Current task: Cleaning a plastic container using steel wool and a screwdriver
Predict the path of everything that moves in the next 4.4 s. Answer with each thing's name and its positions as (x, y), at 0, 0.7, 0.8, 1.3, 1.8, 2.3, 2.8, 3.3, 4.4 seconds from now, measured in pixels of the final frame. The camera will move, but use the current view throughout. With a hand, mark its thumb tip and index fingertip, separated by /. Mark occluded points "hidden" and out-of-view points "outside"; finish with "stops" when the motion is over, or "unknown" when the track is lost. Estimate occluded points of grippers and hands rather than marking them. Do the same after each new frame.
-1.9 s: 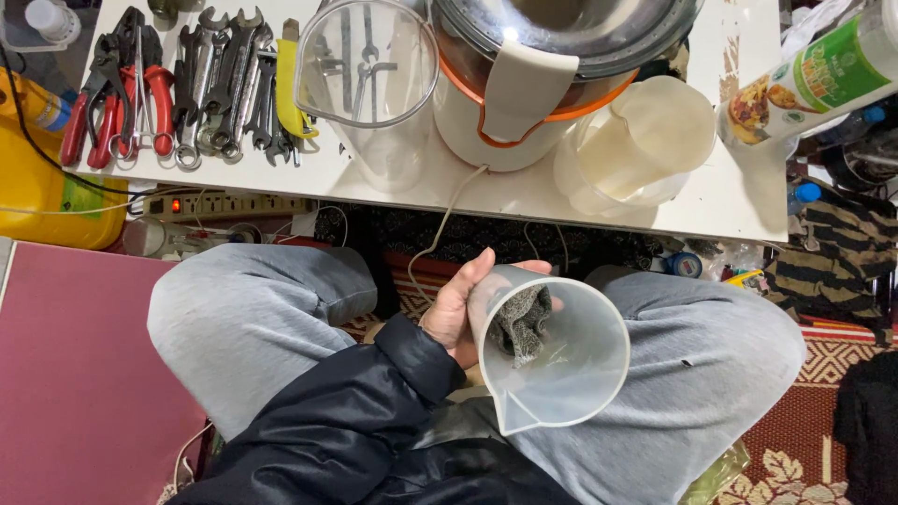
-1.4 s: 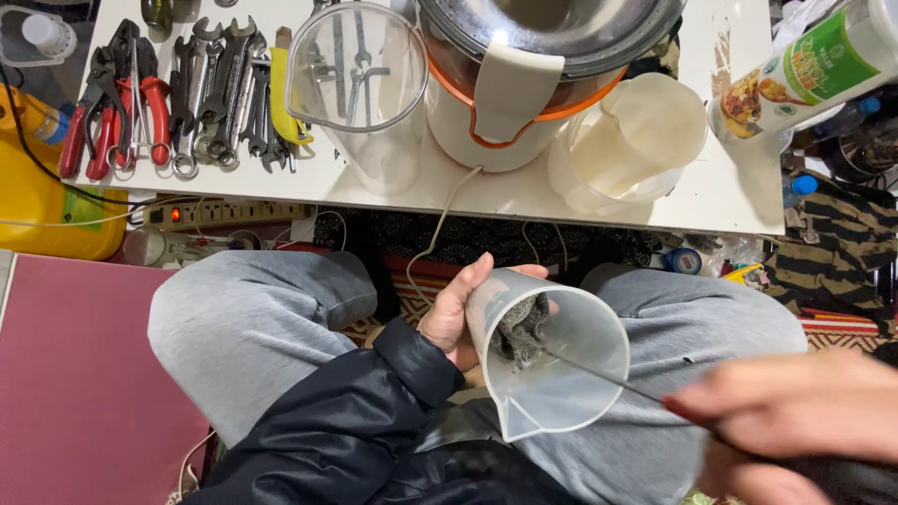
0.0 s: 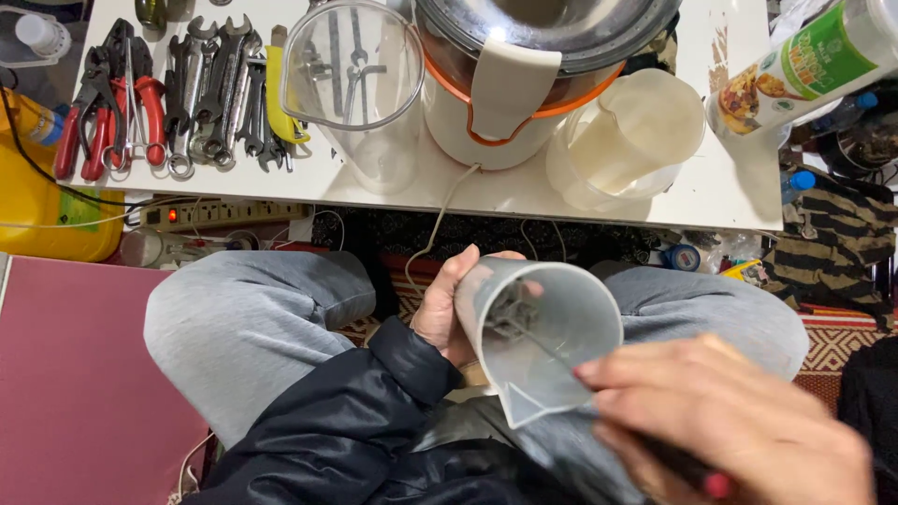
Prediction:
frosted plastic container with spout: (537, 334) (526, 335) (524, 331) (530, 330) (528, 327) (513, 349) (532, 333) (515, 338) (525, 330)
gray steel wool pad: (508, 309) (504, 303) (503, 303) (518, 291) (518, 287) (512, 317) (513, 298) (514, 311) (508, 294)
screwdriver with red and black handle: (596, 383) (563, 382) (556, 379) (613, 379) (587, 369) (553, 393) (578, 370) (571, 390) (610, 356)
left hand: (466, 250)/(518, 261) (461, 248)/(510, 256) (459, 247)/(509, 253) (455, 249)/(507, 237) (450, 249)/(498, 236) (465, 254)/(521, 266) (464, 247)/(508, 252) stops
right hand: (593, 430)/(601, 411) (557, 427)/(566, 408) (550, 421)/(555, 405) (616, 412)/(632, 391) (578, 395)/(593, 391) (568, 464)/(554, 429) (588, 415)/(581, 401) (564, 452)/(576, 433) (627, 392)/(610, 340)

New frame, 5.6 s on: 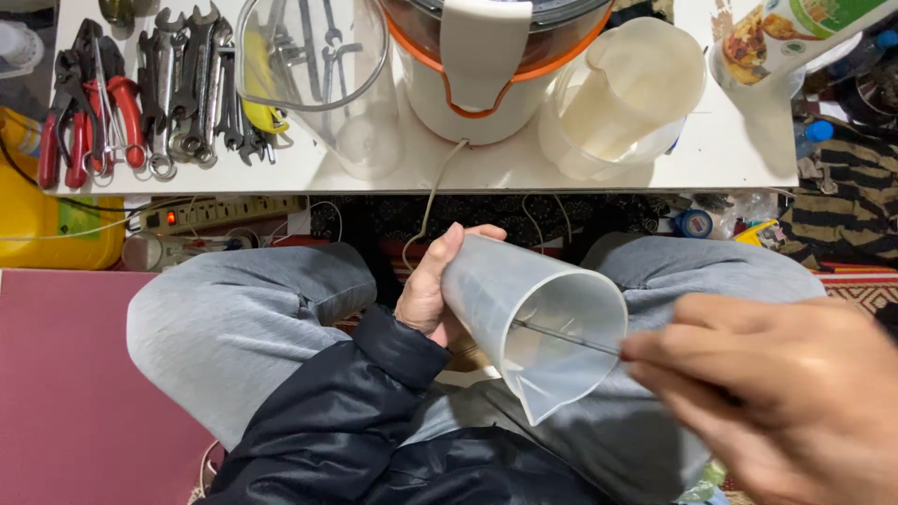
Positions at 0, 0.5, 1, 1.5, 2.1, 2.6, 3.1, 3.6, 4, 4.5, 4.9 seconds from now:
frosted plastic container with spout: (530, 316) (548, 306) (549, 298) (551, 274) (573, 275) (605, 277) (612, 276) (612, 276) (619, 274) (617, 268) (610, 271)
gray steel wool pad: (483, 285) (489, 284) (501, 281) (567, 270) (583, 280) (641, 269) (625, 275) (617, 272) (616, 271) (633, 265) (615, 272)
screwdriver with red and black handle: (629, 356) (645, 334) (666, 323) (759, 326) (794, 319) (843, 309) (828, 292) (819, 280) (819, 280) (841, 278) (820, 272)
left hand: (451, 231)/(497, 236) (466, 239)/(499, 241) (473, 244)/(493, 238) (483, 263)/(487, 227) (495, 284)/(512, 244) (527, 336)/(540, 255) (537, 355)/(548, 260) (534, 351)/(546, 259) (509, 286)/(547, 259) (504, 280)/(546, 252) (492, 269)/(549, 255)
right hand: (652, 383)/(632, 371) (670, 344)/(645, 342) (695, 330)/(670, 319) (796, 325)/(766, 316) (837, 322)/(795, 315) (885, 306)/(840, 302) (871, 285)/(830, 284) (861, 276)/(828, 271) (862, 277)/(827, 276) (886, 274)/(847, 269) (854, 267)/(828, 268)

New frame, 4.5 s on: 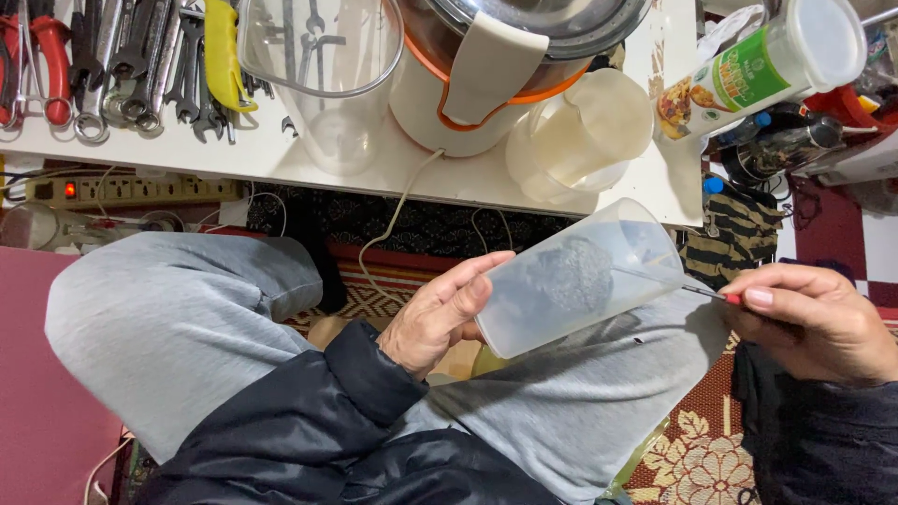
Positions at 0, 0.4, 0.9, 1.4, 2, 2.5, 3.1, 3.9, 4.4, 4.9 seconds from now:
frosted plastic container with spout: (579, 279) (576, 282) (587, 284) (579, 275) (566, 265) (558, 264) (556, 264) (510, 254) (539, 246) (606, 225)
gray steel wool pad: (572, 278) (558, 283) (530, 302) (530, 287) (535, 280) (530, 282) (530, 281) (486, 275) (521, 265) (573, 255)
screwdriver with red and black handle: (732, 299) (719, 293) (697, 291) (705, 275) (820, 255) (731, 222) (659, 198) (647, 183) hidden hidden
left hand: (482, 284)/(510, 260) (472, 273)/(515, 263) (488, 287)/(517, 265) (488, 288)/(517, 259) (485, 290)/(508, 249) (486, 294)/(504, 252) (486, 300)/(505, 253) (442, 297)/(467, 249) (462, 298)/(482, 245) (413, 204)/(324, 144)
right hand: (760, 297)/(734, 292) (740, 291)/(722, 290) (715, 295)/(701, 287) (720, 285)/(703, 270) (847, 263)/(829, 244) (746, 230)/(727, 218) (652, 217)/(663, 189) (674, 184)/(686, 156) (627, 233)/(640, 178) (625, 249)/(638, 156)

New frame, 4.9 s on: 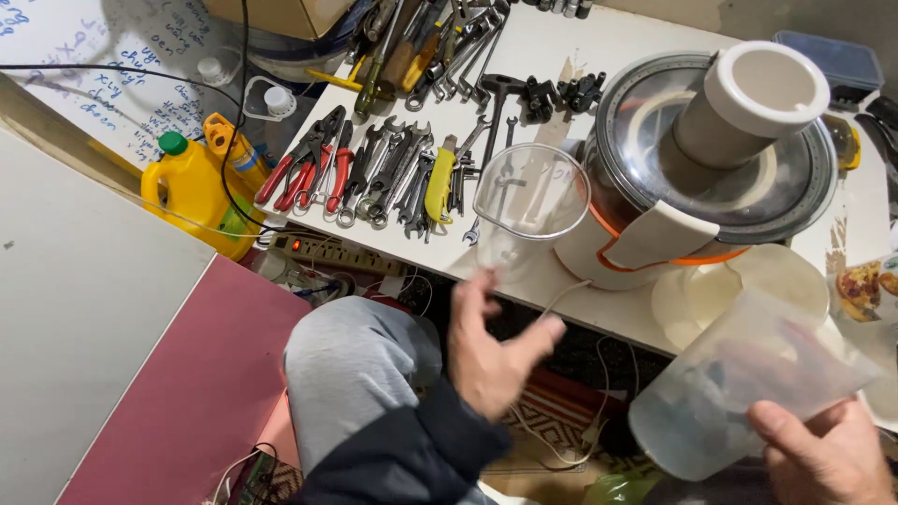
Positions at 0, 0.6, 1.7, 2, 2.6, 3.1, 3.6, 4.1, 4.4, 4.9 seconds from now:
frosted plastic container with spout: (744, 389) (766, 387) (737, 384) (733, 387) (731, 387) (732, 389) (744, 391) (764, 388) (773, 405) (774, 408)
gray steel wool pad: (702, 411) (725, 409) (708, 405) (704, 409) (699, 408) (699, 412) (698, 409) (715, 402) (734, 393) (769, 393)
clear plastic measuring jug: (525, 208) (514, 198) (496, 249) (494, 252) (500, 255) (499, 254) (501, 254) (503, 214) (520, 199) (537, 200)
left hand: (552, 326)/(493, 267) (540, 260)/(471, 197) (512, 283)/(473, 231) (511, 283)/(470, 234) (511, 286)/(476, 235) (510, 291)/(475, 235) (506, 293)/(475, 236) (521, 277)/(477, 211) (536, 263)/(490, 197) (543, 263)/(502, 190)
right hand: (765, 421)/(786, 327) (787, 427)/(816, 326) (778, 412)/(790, 313) (779, 418)/(779, 312) (762, 425)/(771, 317) (754, 423)/(770, 319) (769, 426)/(764, 324) (729, 460)/(774, 336) (719, 465)/(774, 345) (741, 456)/(800, 350)

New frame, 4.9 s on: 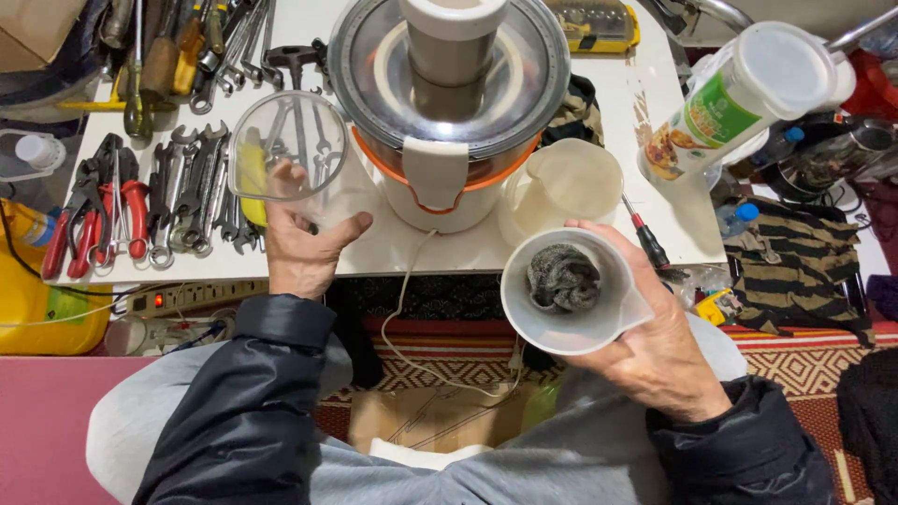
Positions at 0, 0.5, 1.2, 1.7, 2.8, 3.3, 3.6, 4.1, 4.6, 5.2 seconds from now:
frosted plastic container with spout: (571, 290) (593, 271) (602, 269) (595, 273) (544, 352) (446, 380) (455, 373) (482, 379) (498, 407) (501, 377)
gray steel wool pad: (564, 278) (565, 288) (563, 305) (552, 312) (517, 362) (535, 354) (549, 347) (580, 332) (538, 374) (564, 339)
clear plastic measuring jug: (302, 164) (289, 148) (306, 165) (294, 174) stops
left hand: (365, 223)/(293, 163) (358, 213)/(288, 157) (357, 236)/(289, 159) (333, 254)/(264, 224) (418, 366)/(458, 329) (417, 377)/(445, 339) (409, 360)/(436, 328) (399, 329)/(439, 326) (424, 331)/(472, 372) (423, 339)/(451, 336)
right hand: (558, 346)/(577, 227) (566, 348)/(597, 219) (585, 350)/(609, 224) (595, 347)/(616, 223) (587, 361)/(575, 331) unknown

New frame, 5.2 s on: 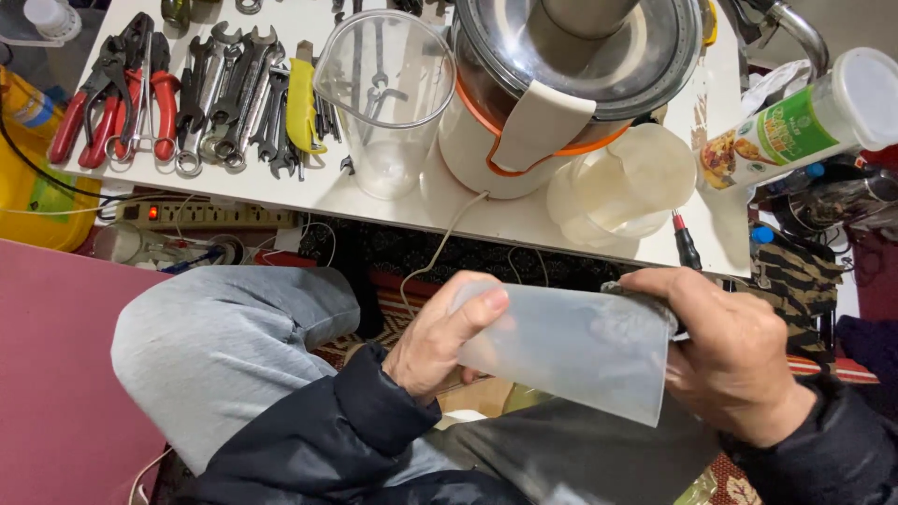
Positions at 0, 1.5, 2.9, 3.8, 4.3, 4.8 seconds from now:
frosted plastic container with spout: (564, 348) (573, 356) (589, 347) (561, 324) (553, 313) (547, 299)
gray steel wool pad: (638, 320) (644, 334) (672, 325) (678, 302) (674, 359) (744, 318)
left hand: (493, 298)/(506, 300) (494, 294)/(526, 329) (517, 372)/(517, 292) (495, 301)/(499, 276) (489, 282)/(506, 294) (473, 277)/(503, 292)
right hand: (630, 332)/(628, 283) (645, 328)/(634, 296) (643, 340)/(634, 311) (654, 316)/(649, 286) (650, 396)/(635, 305) (698, 353)/(713, 281)

